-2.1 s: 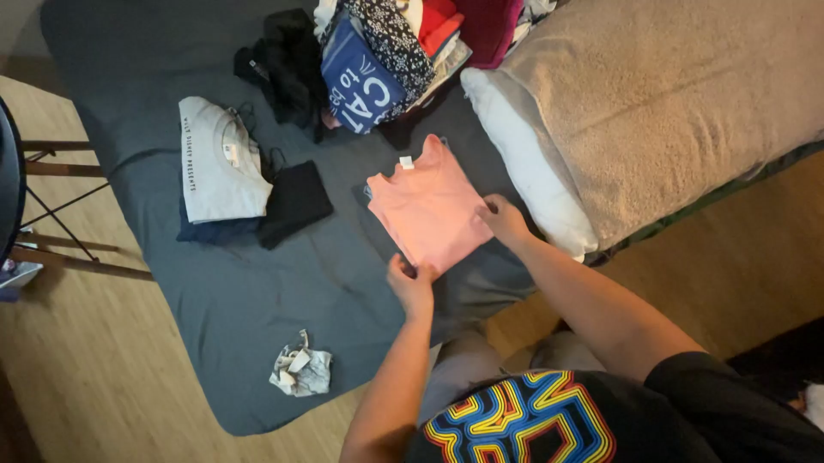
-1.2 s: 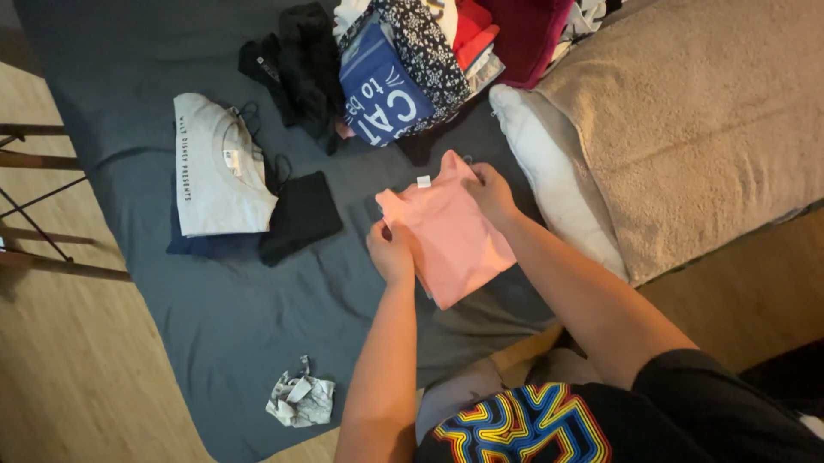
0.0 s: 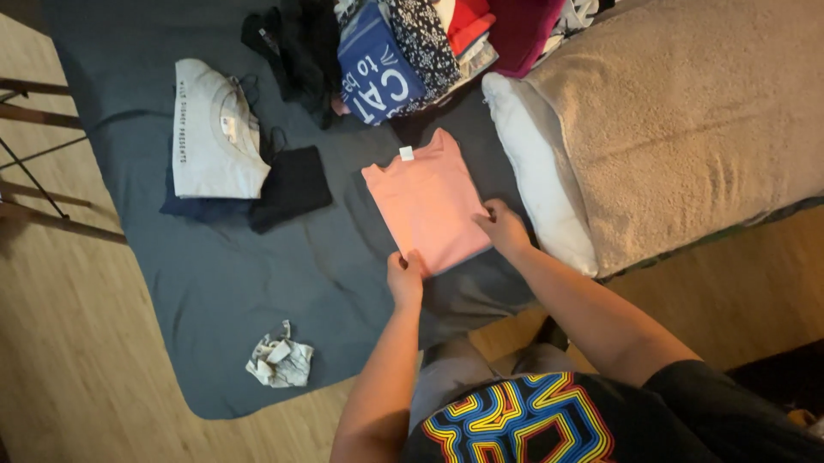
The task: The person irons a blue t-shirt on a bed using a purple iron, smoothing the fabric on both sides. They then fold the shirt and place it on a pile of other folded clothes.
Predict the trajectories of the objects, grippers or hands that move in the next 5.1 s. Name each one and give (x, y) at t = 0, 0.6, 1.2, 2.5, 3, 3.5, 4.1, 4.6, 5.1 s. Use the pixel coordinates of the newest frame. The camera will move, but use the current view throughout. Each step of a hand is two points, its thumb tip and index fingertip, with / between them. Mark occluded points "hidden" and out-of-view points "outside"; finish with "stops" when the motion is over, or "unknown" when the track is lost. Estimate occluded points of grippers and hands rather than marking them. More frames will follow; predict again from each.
folded pink top: (429, 206) (427, 203) (426, 199) (412, 214) stops
blue printed t-shirt: (377, 69) (377, 69) (377, 69) (377, 69) (347, 48) (347, 48) (625, 295) outside outside
left hand: (416, 254)/(409, 255) (410, 257)/(403, 258) (409, 237)/(405, 237) (431, 244)/(427, 214) (410, 197)/(399, 163) (378, 164)/(365, 137) (564, 140)/(593, 103) outside outside
right hand: (475, 218)/(485, 208) (485, 219)/(491, 198) (481, 208)/(482, 204) (429, 237)/(421, 212) (395, 111)/(390, 92) (395, 99)/(389, 96) (670, 223)/(616, 167) outside outside

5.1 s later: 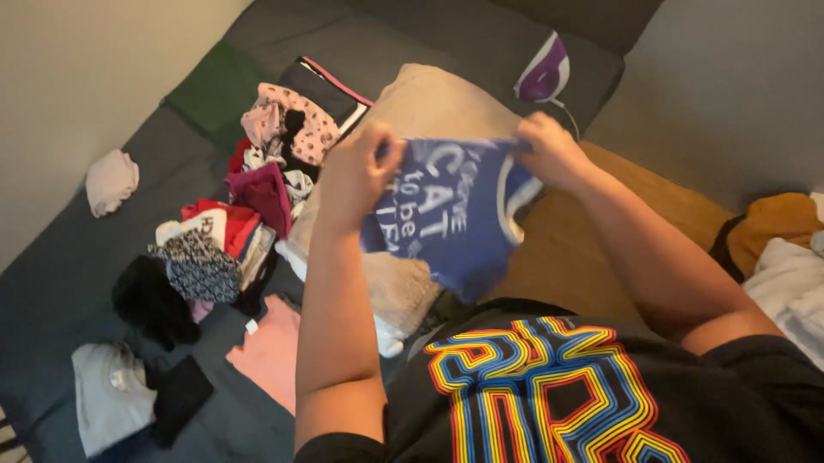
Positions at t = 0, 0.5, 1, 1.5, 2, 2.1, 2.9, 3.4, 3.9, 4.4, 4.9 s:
blue printed t-shirt: (448, 210) (402, 158) (376, 195) (363, 172) (434, 192) (441, 191) (377, 207) (388, 212) (389, 202) (415, 182) (395, 201)
purple iron: (543, 72) (543, 72) (543, 72) (543, 72) (543, 72) (543, 72) (543, 72) (543, 72) (543, 72) (543, 72) (554, 93)
left hand: (400, 148)/(390, 151) (423, 214)/(421, 211) (421, 225)/(413, 216) (412, 202)/(403, 189) (365, 243)/(365, 234) (327, 236)/(330, 224) (425, 248)/(411, 221) (304, 246)/(282, 261) (342, 239)/(330, 220) (439, 241)/(428, 213) (498, 200)/(489, 172)
right hand: (515, 161)/(520, 144) (508, 166)/(507, 156) (462, 176)/(466, 158) (435, 175)/(429, 166) (489, 128)/(485, 129) (469, 97)/(466, 99) (478, 193)/(470, 163) (412, 243)/(393, 244) (415, 279)/(388, 262) (475, 217)/(467, 209) (545, 140)/(559, 129)

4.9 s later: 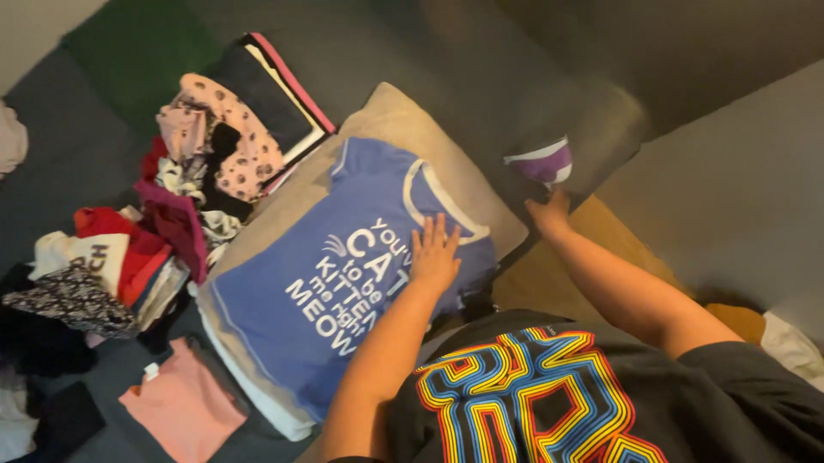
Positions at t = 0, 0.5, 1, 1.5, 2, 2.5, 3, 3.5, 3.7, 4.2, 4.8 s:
blue printed t-shirt: (350, 268) (350, 268) (350, 268) (350, 268) (350, 268) (350, 268) (350, 268) (350, 268) (350, 268) (362, 279) (359, 284)
purple iron: (542, 165) (516, 158) (381, 259) (374, 248) (371, 226) (379, 224) (427, 220) (475, 201) (482, 189) (364, 205) (365, 177)
left hand: (457, 262)/(455, 229) (408, 251)/(392, 218) (381, 270)/(384, 237) (372, 271)/(377, 243) (381, 277)/(376, 236) (380, 276)/(375, 237) (389, 271)/(384, 232) (437, 211)/(433, 184) (442, 187)/(447, 169) (339, 185)/(325, 190) (343, 177)/(339, 178)
right hand: (526, 199)/(544, 189) (511, 178)/(529, 171) (413, 253)/(410, 221) (406, 237)/(405, 205) (407, 228)/(409, 199) (413, 227)/(401, 201) (453, 230)/(449, 204) (497, 205)/(505, 158) (506, 195)/(511, 153) (414, 221)/(401, 178) (418, 192)/(407, 161)

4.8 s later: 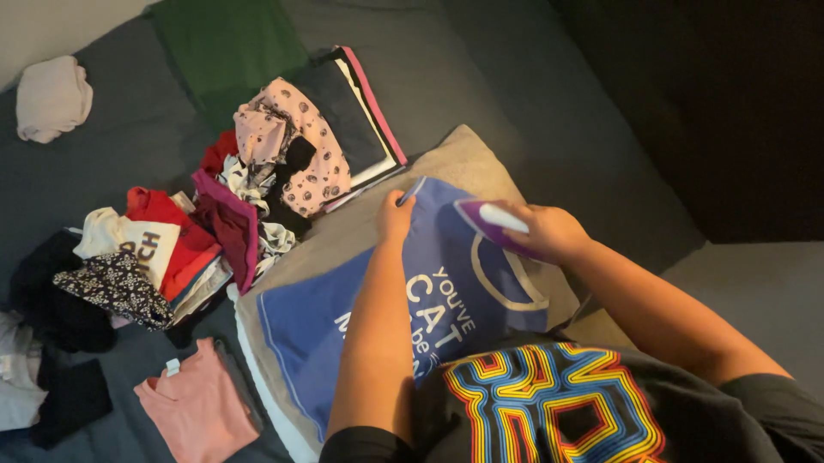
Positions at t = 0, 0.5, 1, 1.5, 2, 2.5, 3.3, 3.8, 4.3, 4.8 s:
blue printed t-shirt: (418, 313) (414, 311) (413, 318) (402, 310) (415, 305) (421, 307) (414, 300) (405, 277) stops
purple iron: (498, 225) (453, 217) (454, 230) (471, 210) (447, 257) (424, 251) (395, 254) (439, 228) (508, 273) (527, 268)
left hand: (414, 198)/(406, 197) (413, 201)/(410, 199) (405, 215)/(394, 209) (396, 232)/(387, 234) (419, 219)/(411, 215) (368, 245)/(367, 244) (356, 251)/(351, 250) (360, 280)/(367, 257) (427, 282)/(432, 255) (478, 288)/(471, 253)
right hand: (509, 235)/(502, 201) (449, 221)/(453, 194) (450, 229)/(451, 211) (474, 210)/(474, 183) (462, 264)/(437, 246) (438, 251)/(415, 233) (411, 250)/(392, 230) (448, 223)/(437, 199) (505, 267)/(515, 223) (520, 271)/(508, 245)

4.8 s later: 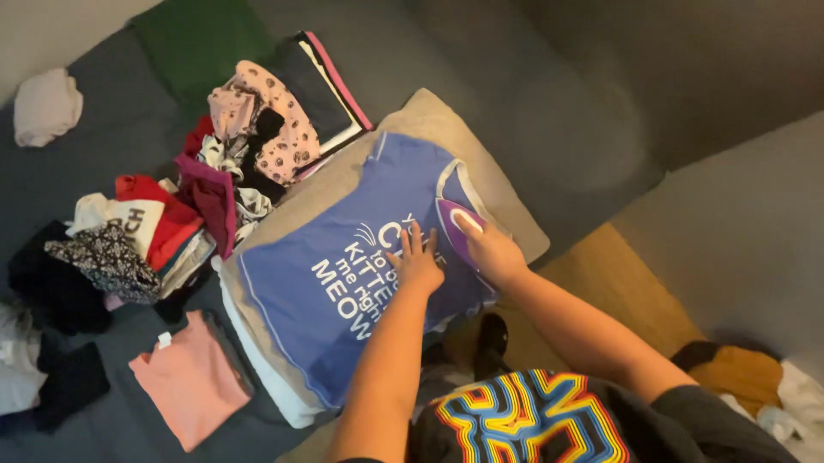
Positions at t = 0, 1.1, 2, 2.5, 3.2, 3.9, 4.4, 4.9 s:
blue printed t-shirt: (366, 264) (366, 264) (366, 264) (392, 248) (388, 203) (389, 221) (472, 252) (607, 267)
purple iron: (462, 230) (590, 164) (583, 177) stops
left hand: (439, 263)/(431, 231) (447, 255)/(438, 223) (507, 234)/(506, 226) (530, 212)/(527, 212) (333, 173)/(323, 173) (336, 176)/(315, 152) (452, 209)/(470, 189) (503, 217)/(506, 201)
right hand: (470, 240)/(457, 217) (573, 193)/(590, 184) (556, 224)/(582, 218) (497, 263)/(500, 249) (428, 277)/(413, 234) (458, 242)/(452, 232) (495, 268)/(501, 225) (708, 179)/(725, 165)

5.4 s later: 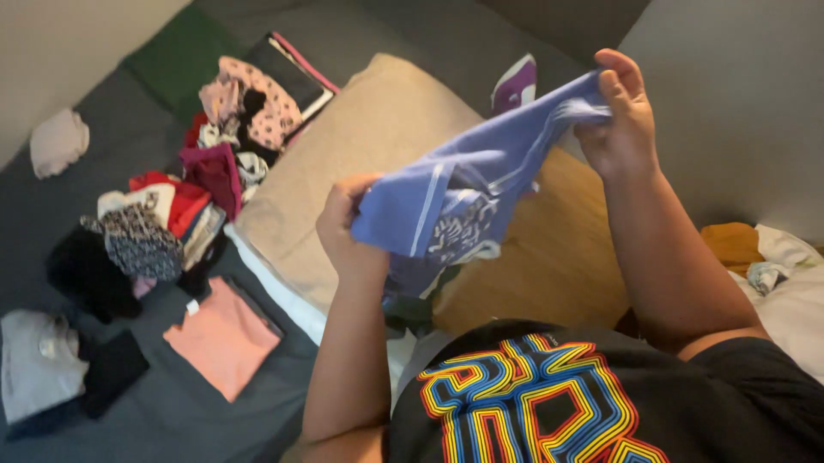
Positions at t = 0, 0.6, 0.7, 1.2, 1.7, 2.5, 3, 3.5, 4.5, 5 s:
blue printed t-shirt: (470, 193) (369, 214) (375, 227) (357, 213) (338, 212) (370, 231) (370, 231) (370, 231) (370, 231) (382, 241)
purple iron: (515, 86) (515, 86) (515, 86) (515, 86) (515, 86) (531, 150) (478, 154) (445, 166) (388, 193) (366, 207)
left hand: (388, 201)/(383, 187) (295, 220)/(296, 220) (306, 230)/(307, 241) (348, 270)/(344, 269) (348, 251)/(337, 227) (411, 238)/(389, 212) (402, 239)/(387, 210) (394, 250)/(386, 219) (343, 256)/(344, 244) (313, 237)/(308, 239)
right hand: (606, 79)/(606, 60) (448, 110)/(456, 82) (440, 135)/(452, 121) (445, 195)/(462, 182) (429, 197)/(435, 174) (526, 172)/(546, 160) (486, 187)/(493, 165) (451, 192)/(447, 172) (388, 212)/(385, 191) (383, 225)/(368, 205)

